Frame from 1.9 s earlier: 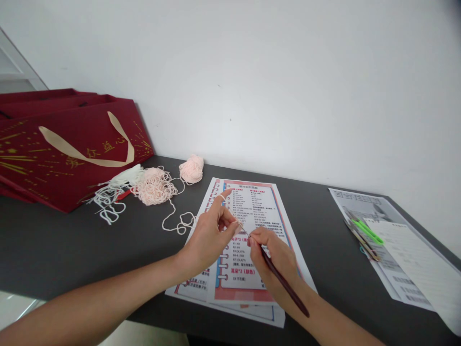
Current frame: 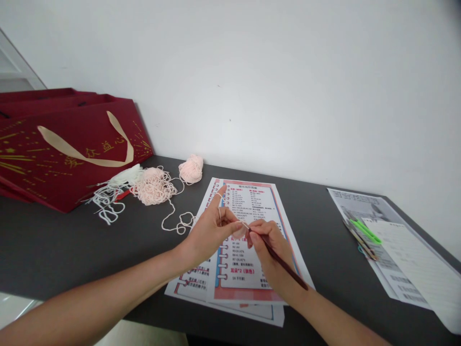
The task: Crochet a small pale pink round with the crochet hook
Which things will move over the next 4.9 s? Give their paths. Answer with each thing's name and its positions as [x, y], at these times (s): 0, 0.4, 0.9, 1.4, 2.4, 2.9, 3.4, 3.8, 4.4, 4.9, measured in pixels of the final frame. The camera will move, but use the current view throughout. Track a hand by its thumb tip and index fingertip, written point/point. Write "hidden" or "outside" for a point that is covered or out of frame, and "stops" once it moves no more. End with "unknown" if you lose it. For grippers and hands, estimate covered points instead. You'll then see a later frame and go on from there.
dark red crochet hook: [272, 253] [277, 239] [274, 252] [282, 233] [283, 231] [283, 237] [271, 227] [275, 238] [273, 236] [278, 235]
small pale pink crocheted round: [238, 230] [232, 223] [229, 221] [232, 223] [234, 228] [235, 228] [240, 233] [242, 240] [256, 252] [253, 243]
left hand: [246, 222]/[226, 186] [237, 218]/[228, 182] [236, 218]/[240, 198] [238, 218]/[240, 189] [241, 219]/[241, 197] [241, 218]/[241, 197] [247, 227]/[243, 195] [247, 233]/[240, 196] [234, 207]/[226, 222] [237, 221]/[246, 223]
right hand: [253, 233]/[252, 236] [255, 225]/[257, 233] [255, 236]/[253, 235] [260, 223]/[263, 230] [264, 222]/[268, 230] [261, 225]/[264, 230] [261, 218]/[265, 228] [258, 226]/[252, 229] [261, 242]/[263, 237] [259, 237]/[262, 231]

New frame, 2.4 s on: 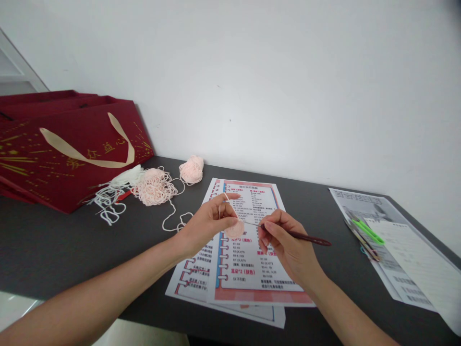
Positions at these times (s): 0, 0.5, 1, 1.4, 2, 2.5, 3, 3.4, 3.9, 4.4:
dark red crochet hook: [284, 232] [284, 237] [272, 228] [276, 239] [273, 236] [279, 236] [276, 243] [261, 262] [273, 241] [283, 245]
small pale pink crocheted round: [234, 229] [235, 229] [240, 234] [242, 240] [256, 253] [253, 243] [243, 238] [241, 233] [237, 232] [231, 228]
left hand: [241, 219]/[241, 197] [242, 219]/[241, 197] [247, 227]/[243, 196] [247, 234]/[241, 196] [234, 208]/[226, 223] [238, 222]/[247, 223] [249, 232]/[246, 204] [248, 224]/[242, 204] [246, 225]/[246, 204] [242, 222]/[246, 202]
right hand: [264, 222]/[269, 230] [261, 226]/[265, 231] [261, 219]/[265, 229] [259, 227]/[253, 230] [261, 242]/[263, 237] [259, 237]/[262, 231] [256, 235]/[260, 236] [251, 242]/[244, 246] [256, 233]/[256, 232] [263, 237]/[262, 234]

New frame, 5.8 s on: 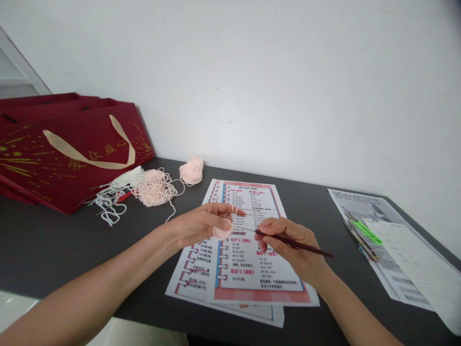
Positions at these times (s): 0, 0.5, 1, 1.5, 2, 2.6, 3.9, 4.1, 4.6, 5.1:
dark red crochet hook: [285, 239] [268, 224] [271, 224] [283, 241] [270, 267] [260, 265] [268, 263] [273, 252] [282, 240] [272, 244]
small pale pink crocheted round: [223, 228] [232, 227] [237, 231] [236, 231] [235, 230] [237, 233] [234, 223] [233, 224] [234, 224] [239, 232]
left hand: [236, 226]/[246, 215] [243, 224]/[244, 212] [246, 226]/[244, 202] [243, 224]/[242, 201] [240, 223]/[239, 203] [243, 228]/[242, 206] [234, 217]/[234, 220] [234, 218]/[235, 219] [234, 218]/[236, 220] [246, 225]/[244, 208]
right hand: [263, 240]/[264, 237] [260, 219]/[262, 223] [261, 221]/[261, 223] [259, 232]/[261, 235] [252, 244]/[247, 247] [247, 245]/[238, 245] [252, 246]/[247, 247] [254, 237]/[253, 239] [260, 230]/[260, 231] [252, 234]/[252, 235]

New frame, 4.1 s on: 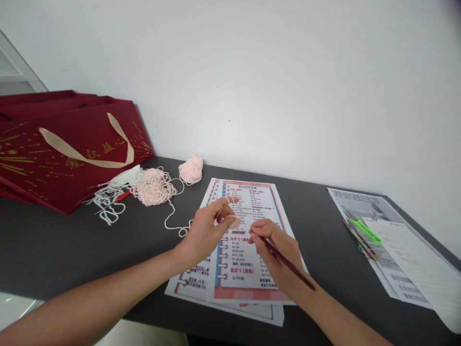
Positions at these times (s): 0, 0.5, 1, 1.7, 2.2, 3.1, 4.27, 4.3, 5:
dark red crochet hook: [274, 251] [283, 239] [272, 244] [278, 236] [284, 232] [287, 237] [283, 226] [284, 227] [288, 247]
small pale pink crocheted round: [233, 223] [234, 223] [240, 231] [235, 227] [232, 228] [228, 232] [237, 229] stops
left hand: [234, 217]/[235, 218] [234, 217]/[236, 219] [246, 224]/[244, 207] [242, 220]/[243, 207] [241, 221]/[244, 207] [238, 227]/[245, 216] [244, 224]/[243, 213] stops
right hand: [255, 236]/[253, 238] [260, 229]/[261, 230] [252, 233]/[252, 234] [259, 227]/[258, 228] [264, 227]/[264, 228] [264, 236]/[265, 235] [266, 220]/[268, 226] [266, 221]/[268, 227] [260, 233]/[261, 236]

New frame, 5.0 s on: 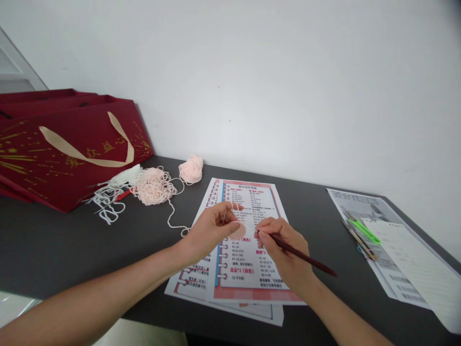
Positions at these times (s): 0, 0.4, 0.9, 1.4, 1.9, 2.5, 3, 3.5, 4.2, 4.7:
dark red crochet hook: [288, 248] [278, 259] [268, 266] [267, 257] [260, 264] [276, 230] [279, 235] [283, 230] [274, 227] [259, 266]
small pale pink crocheted round: [237, 230] [238, 228] [237, 228] [238, 230] [240, 228] [235, 220] [234, 221] [236, 224] [240, 232] [240, 230]
left hand: [244, 223]/[243, 211] [241, 220]/[241, 208] [238, 222]/[242, 207] [242, 225]/[247, 212] [246, 222]/[244, 215] [240, 215]/[239, 211] [237, 215]/[234, 223] [239, 216]/[234, 224] [246, 226]/[247, 215] [247, 222]/[246, 213]
right hand: [260, 234]/[262, 237] [257, 240]/[255, 243] [250, 244]/[247, 249] [248, 240]/[244, 242] [247, 241]/[235, 239] [262, 221]/[260, 224] [258, 224]/[256, 227] [262, 222]/[263, 225] [260, 220]/[259, 225] [250, 239]/[243, 245]

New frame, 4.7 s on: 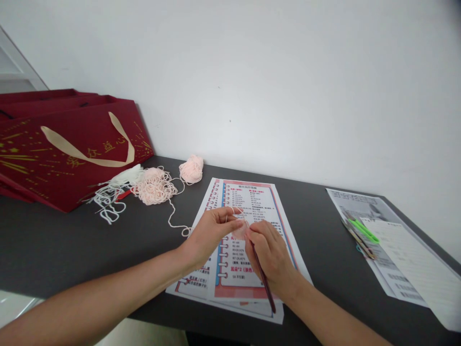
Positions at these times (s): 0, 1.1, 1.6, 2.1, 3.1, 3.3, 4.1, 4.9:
dark red crochet hook: [259, 264] [284, 231] [289, 235] [270, 221] stops
small pale pink crocheted round: [240, 230] [235, 226] [230, 230] [242, 231] [247, 233] stops
left hand: [247, 222]/[246, 213] [241, 220]/[245, 211] [240, 224]/[244, 220] [248, 226]/[245, 222] [248, 225]/[244, 227] stops
right hand: [250, 239]/[243, 244] [264, 224]/[264, 226] [266, 232]/[267, 233] [263, 215]/[264, 220] [254, 227]/[257, 220] [256, 226]/[259, 220] [262, 217]/[260, 218] [258, 238]/[258, 220]

